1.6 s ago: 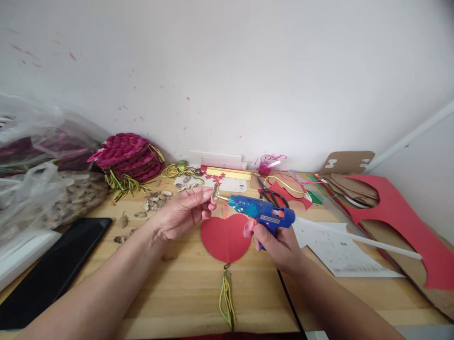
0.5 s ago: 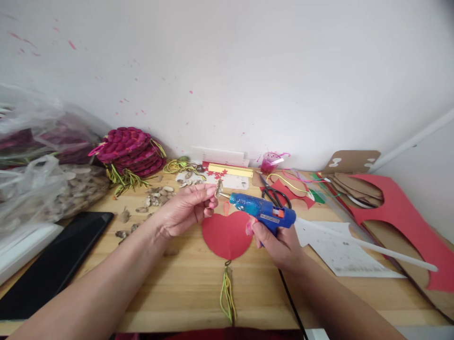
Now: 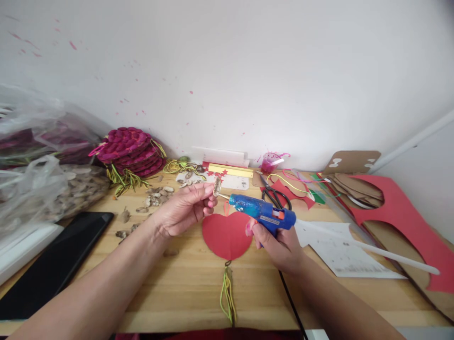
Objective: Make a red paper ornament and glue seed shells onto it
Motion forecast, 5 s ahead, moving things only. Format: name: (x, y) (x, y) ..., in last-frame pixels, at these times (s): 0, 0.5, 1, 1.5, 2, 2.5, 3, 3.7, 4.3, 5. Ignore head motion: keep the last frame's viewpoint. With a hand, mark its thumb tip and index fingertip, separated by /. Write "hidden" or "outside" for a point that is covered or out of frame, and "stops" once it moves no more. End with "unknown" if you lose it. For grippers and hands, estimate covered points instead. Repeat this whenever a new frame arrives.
blue hot glue gun: (264, 213) (259, 217) (261, 198) (257, 200) stops
tan seed shell: (217, 187) (215, 184) (222, 214) (223, 216) (224, 215) (223, 216) (223, 216) (223, 212) stops
left hand: (216, 188)/(212, 192) (215, 187)/(211, 192) (222, 216)/(224, 214) (222, 216)/(222, 221) (224, 220)/(224, 223) unknown
right hand: (252, 224)/(252, 232) (247, 227)/(251, 234) (251, 201)/(246, 207) (247, 203)/(243, 208) (246, 204)/(241, 209) (246, 205)/(239, 204) (247, 204)/(241, 208) (249, 205)/(243, 211) stops

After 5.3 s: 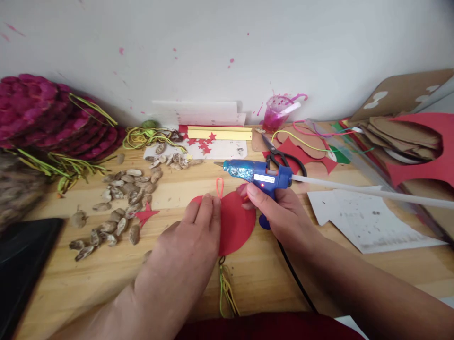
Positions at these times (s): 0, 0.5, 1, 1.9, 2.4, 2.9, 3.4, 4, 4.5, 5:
left hand: (192, 230)/(217, 203) (204, 226)/(217, 208) (200, 225)/(215, 204) (200, 228)/(216, 198) (197, 232)/(217, 202) (191, 231)/(213, 200) (205, 199)/(214, 194) (197, 204)/(213, 197) (195, 221)/(217, 199) (203, 220)/(214, 199)

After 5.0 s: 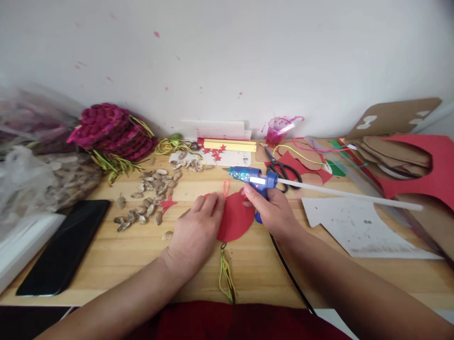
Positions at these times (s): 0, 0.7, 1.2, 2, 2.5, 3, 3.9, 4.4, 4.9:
left hand: (212, 213)/(223, 197) (219, 214)/(223, 197) (220, 215)/(223, 198) (220, 214)/(222, 204) (219, 214)/(223, 201) (219, 214)/(222, 204) (219, 214)/(224, 203) (159, 163)/(161, 168) (181, 154)/(185, 146)

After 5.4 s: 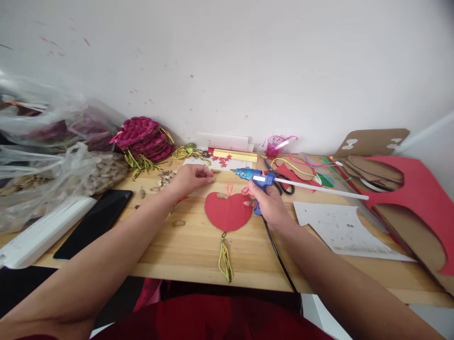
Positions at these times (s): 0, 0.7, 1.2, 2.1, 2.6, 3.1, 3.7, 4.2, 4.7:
blue hot glue gun: (257, 178) (257, 178) (256, 178) (257, 177) (259, 176) (273, 173) (267, 180) stops
tan seed shell: (212, 176) (210, 179) (208, 180) (213, 185) (213, 184) (224, 164) (224, 169) stops
left hand: (214, 181)/(212, 178) (207, 179)/(211, 180) (205, 181)/(208, 183) (210, 185)/(211, 186) (211, 184)/(211, 186) (225, 166)/(221, 170) (224, 171)/(219, 178) stops
right hand: (247, 181)/(245, 187) (247, 180)/(245, 187) (247, 180)/(245, 188) (248, 180)/(246, 187) (251, 177)/(248, 188) (268, 178)/(255, 190) (258, 187)/(252, 198) stops

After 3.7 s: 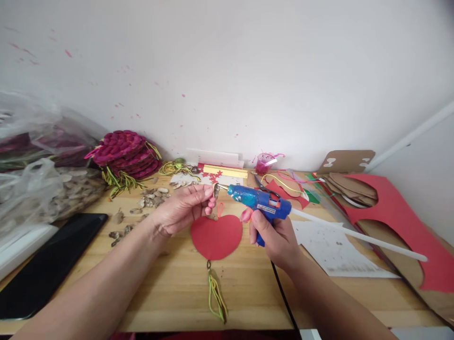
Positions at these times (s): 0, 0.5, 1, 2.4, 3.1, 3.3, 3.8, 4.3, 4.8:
left hand: (216, 193)/(211, 200) (216, 194)/(212, 199) (216, 194)/(212, 199) (215, 193)/(211, 200) (215, 193)/(211, 200) (213, 190)/(207, 198) (210, 187)/(203, 195) stops
right hand: (252, 211)/(245, 221) (252, 210)/(245, 221) (251, 210)/(246, 223) (252, 208)/(248, 221) (251, 209)/(247, 222) (252, 209)/(247, 221) (245, 217)/(247, 230) stops

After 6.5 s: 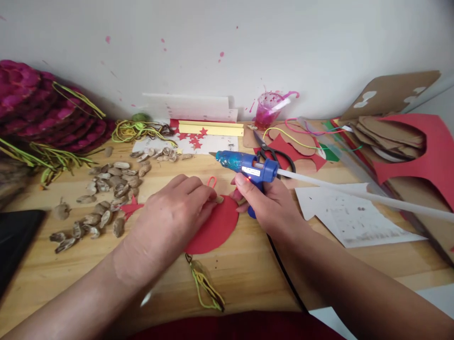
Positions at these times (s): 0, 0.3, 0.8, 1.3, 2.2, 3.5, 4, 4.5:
left hand: (215, 202)/(212, 206) (215, 201)/(213, 204) (213, 200)/(211, 200) (202, 197)/(213, 191) (210, 198)/(211, 200) (210, 193)/(211, 196) (213, 197)/(215, 202) (211, 198)/(214, 201)

